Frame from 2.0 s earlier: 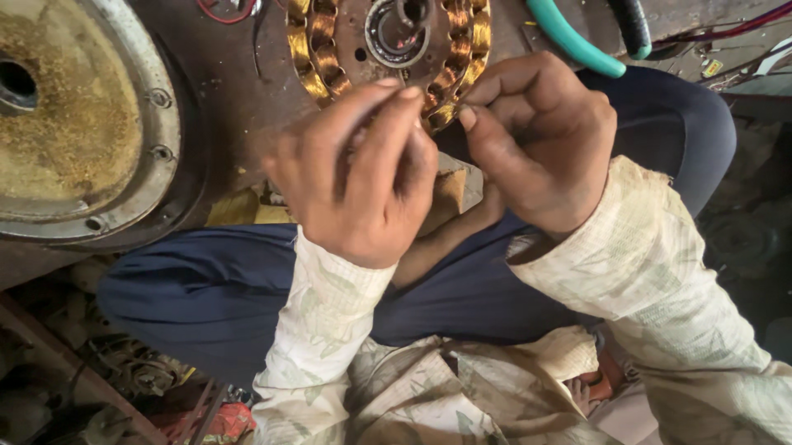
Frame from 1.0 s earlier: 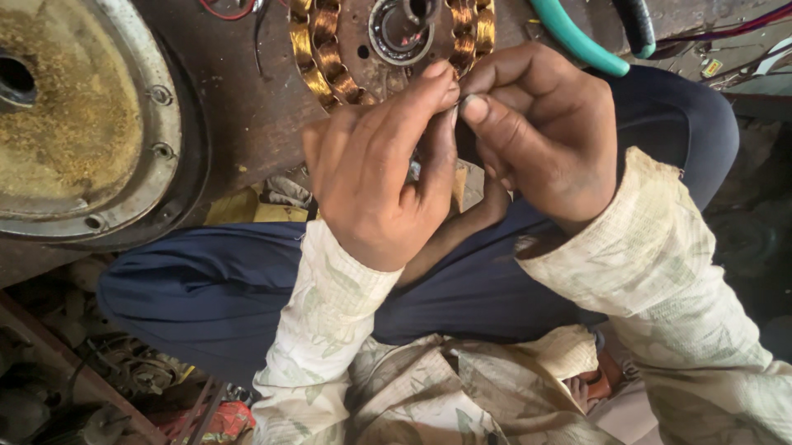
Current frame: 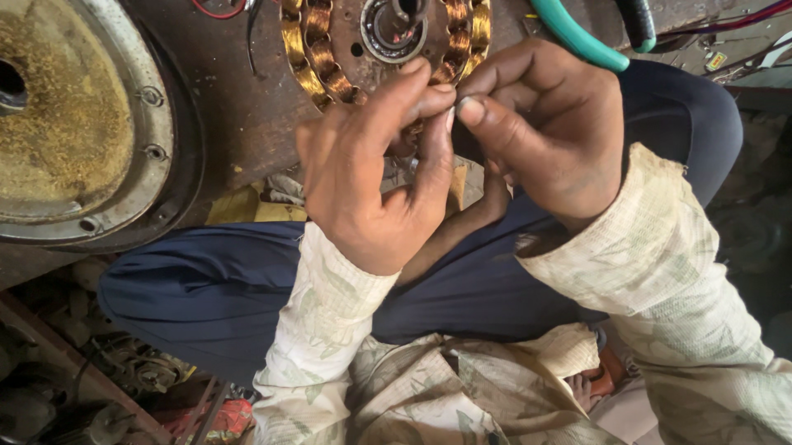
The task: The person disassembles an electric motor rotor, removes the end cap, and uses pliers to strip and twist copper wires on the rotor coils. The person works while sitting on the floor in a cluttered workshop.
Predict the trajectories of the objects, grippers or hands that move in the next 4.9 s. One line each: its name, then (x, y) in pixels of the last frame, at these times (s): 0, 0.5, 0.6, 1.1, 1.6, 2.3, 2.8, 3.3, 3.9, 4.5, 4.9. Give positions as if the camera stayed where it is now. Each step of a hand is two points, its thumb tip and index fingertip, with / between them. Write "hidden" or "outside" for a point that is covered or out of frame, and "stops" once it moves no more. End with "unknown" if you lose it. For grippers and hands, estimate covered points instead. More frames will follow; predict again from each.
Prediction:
left hand: (442, 116)/(414, 76) (445, 120)/(393, 65) (446, 125)/(379, 67) (450, 113)/(444, 82) (435, 100)/(440, 77) (441, 105)/(434, 81) (436, 110)/(434, 82) (431, 131)/(433, 107) (438, 151)/(430, 127) (439, 134)/(430, 106) (438, 124)/(419, 117)

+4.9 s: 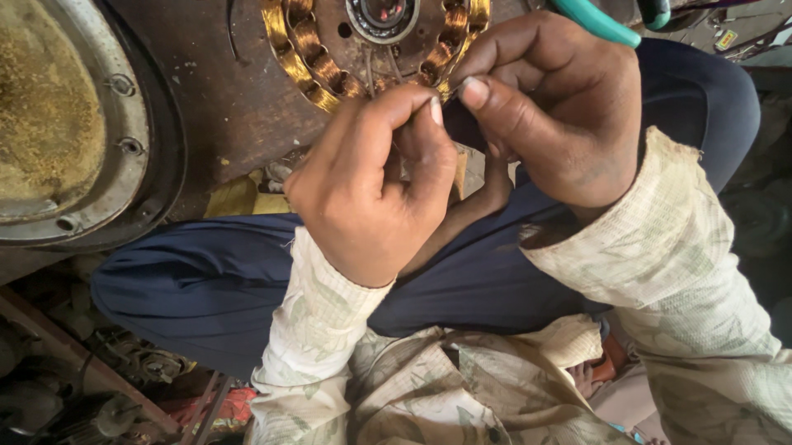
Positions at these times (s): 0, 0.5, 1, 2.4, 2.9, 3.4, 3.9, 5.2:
left hand: (435, 109)/(415, 100) (429, 113)/(430, 109) (426, 116)/(410, 89) (445, 111)/(424, 81) (440, 106)/(423, 82) (442, 118)/(418, 92) (449, 136)/(423, 95) (432, 124)/(420, 96)

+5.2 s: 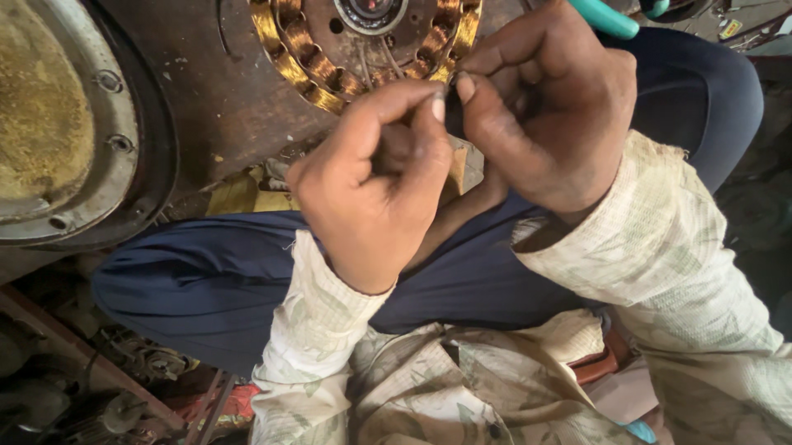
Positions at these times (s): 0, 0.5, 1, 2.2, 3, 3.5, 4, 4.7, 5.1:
thin copper wire end: (450, 84) (449, 81) (444, 72) (445, 77) (432, 98) (454, 83) (463, 81) (455, 67) (463, 69)
left hand: (435, 117)/(423, 89) (434, 104)/(427, 76) (437, 91)/(422, 77) (436, 104)/(431, 71) (407, 87)/(408, 113) (437, 108)/(441, 73) (453, 104)/(444, 88) (443, 86)/(439, 68) (431, 90)/(439, 69)
right hand: (472, 80)/(488, 68) (470, 87)/(480, 75) (474, 85)/(475, 69) (476, 80)/(474, 72) (470, 91)/(471, 78) (475, 78)/(482, 74) (489, 80)/(491, 69) (542, 51)/(556, 16) (497, 68)/(494, 59)

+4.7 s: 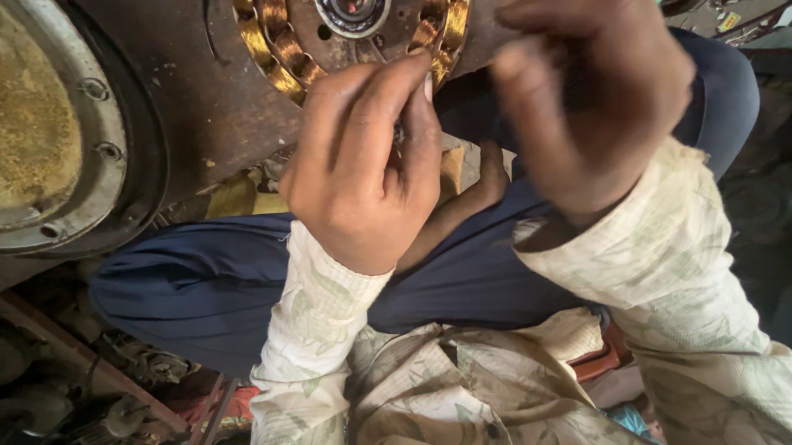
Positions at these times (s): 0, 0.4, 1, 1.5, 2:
thin copper wire end: (434, 67) (443, 69) (433, 61) (430, 51) hidden
left hand: (424, 86)/(418, 68) (412, 91)/(418, 70) (416, 79)/(421, 45) (383, 88)/(398, 42) (332, 118)/(329, 96)
right hand: (520, 50)/(531, 15) (477, 67)/(474, 58) (432, 75)/(446, 48) (470, 57)/(471, 40) (460, 67)/(466, 48)

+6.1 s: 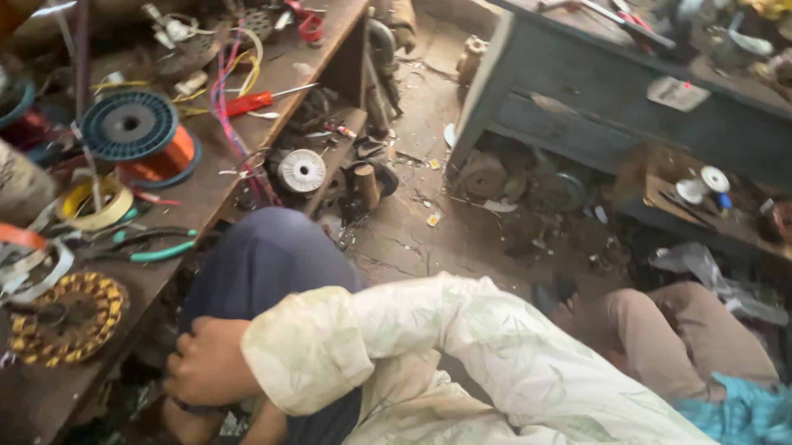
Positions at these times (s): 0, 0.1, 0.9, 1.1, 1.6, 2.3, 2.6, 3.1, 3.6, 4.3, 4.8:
short grey insulating sleeve: hidden hidden (30, 443) (30, 443) (30, 443) (30, 443) (30, 443) (41, 417) (30, 425) outside outside
right hand: (188, 388)/(183, 379) outside/(186, 434) outside (166, 440)/(150, 433) (147, 356)/(125, 348) (175, 347)/(159, 340) (177, 346)/(161, 339) (175, 346)/(158, 340) (174, 343)/(157, 339) (173, 343)/(158, 340) (187, 428)/(158, 411)

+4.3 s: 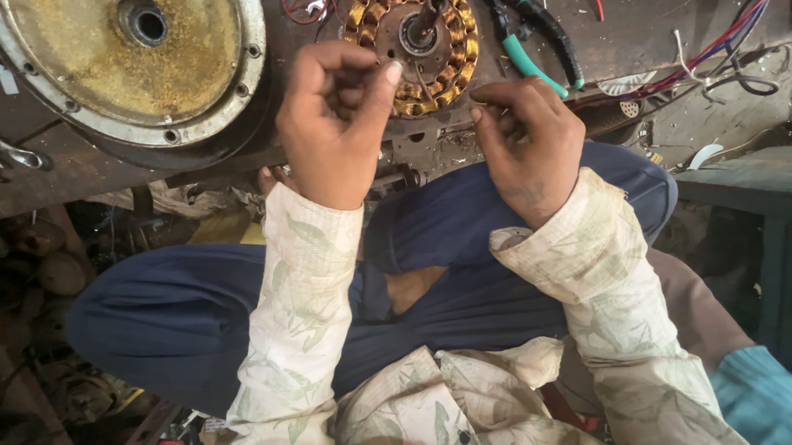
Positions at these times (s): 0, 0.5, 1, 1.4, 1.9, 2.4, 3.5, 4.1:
short grey insulating sleeve: (385, 63) (413, 220) (418, 334) (402, 421) outside hidden hidden hidden
left hand: (393, 68)/(372, 65) (392, 187)/(394, 169) (400, 284)/(403, 268) (393, 333)/(408, 325) (387, 398)/(396, 383) (426, 341)/(418, 332) (422, 129)/(414, 101) (410, 125)/(405, 120)
right hand: (479, 111)/(482, 94) (426, 220)/(446, 189) (430, 285)/(449, 282) (419, 336)/(438, 340) (401, 426)/(415, 421) (424, 372)/(433, 365) (399, 237)/(399, 214) (395, 239)/(395, 218)

